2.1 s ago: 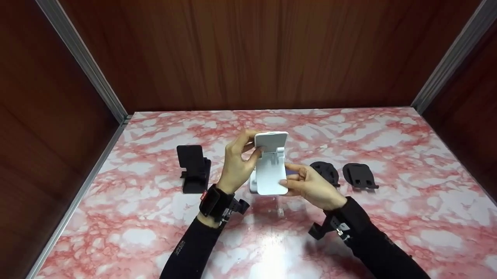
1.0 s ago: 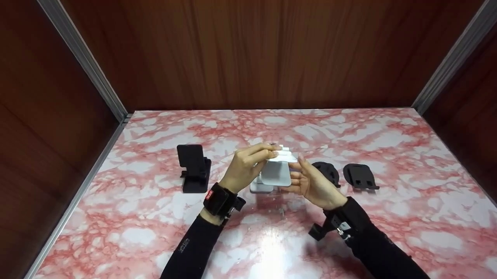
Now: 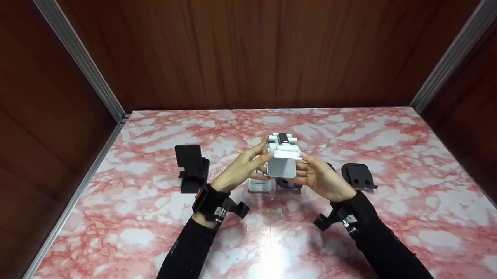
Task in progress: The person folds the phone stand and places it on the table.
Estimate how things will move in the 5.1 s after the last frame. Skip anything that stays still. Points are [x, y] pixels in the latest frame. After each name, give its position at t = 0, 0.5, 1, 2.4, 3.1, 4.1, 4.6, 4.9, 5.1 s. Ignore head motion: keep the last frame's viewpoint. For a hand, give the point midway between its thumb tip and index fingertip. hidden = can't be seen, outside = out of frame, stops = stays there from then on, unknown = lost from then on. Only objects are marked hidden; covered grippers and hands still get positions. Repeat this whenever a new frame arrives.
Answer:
white folding phone stand: [283, 157] [285, 156] [285, 153] [283, 151] [254, 152] [233, 173] stops
left hand: [273, 143] [275, 147] [278, 153] [277, 155] [250, 157] [229, 174] [229, 176] [228, 183] [226, 184]

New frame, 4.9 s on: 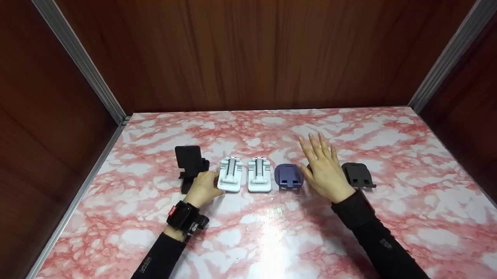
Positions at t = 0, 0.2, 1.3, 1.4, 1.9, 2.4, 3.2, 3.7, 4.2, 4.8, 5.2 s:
black folding phone stand: [191, 166] [191, 166] [191, 166] [191, 166] [191, 166] [191, 166] [195, 168] [195, 164] [215, 166] [250, 168] [265, 179]
left hand: [228, 183] [226, 185] [209, 157] [207, 156] [183, 147] [181, 149] [187, 155] [188, 153] [208, 155] [242, 155] [260, 165]

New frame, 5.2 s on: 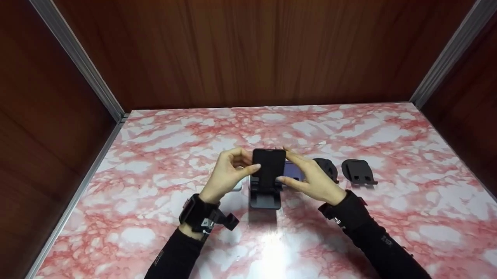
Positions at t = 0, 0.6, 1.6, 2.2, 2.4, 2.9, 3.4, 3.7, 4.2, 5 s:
black folding phone stand: [266, 177] [276, 182] [291, 167] [291, 170] [290, 170] [285, 173] [285, 174] [282, 169] [272, 158] [273, 156]
left hand: [260, 162] [269, 167] [275, 166] [281, 171] [279, 164] [276, 161] [283, 167] [279, 164] [268, 155] [265, 156]
right hand: [283, 162] [279, 172] [296, 155] [300, 151] [300, 151] [297, 158] [289, 162] [286, 162] [294, 149] [293, 160]

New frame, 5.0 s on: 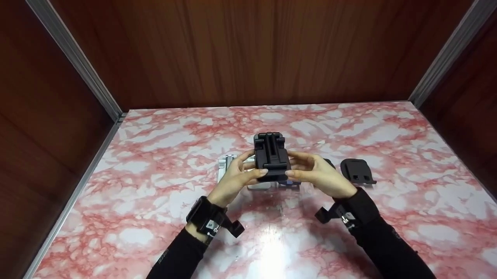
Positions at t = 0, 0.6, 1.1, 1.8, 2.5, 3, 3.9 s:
black folding phone stand: [272, 157] [272, 155] [272, 154] [255, 142] [236, 148] [209, 159] [198, 171]
left hand: [264, 156] [265, 158] [266, 158] [250, 147] [230, 152] [203, 163] [194, 173]

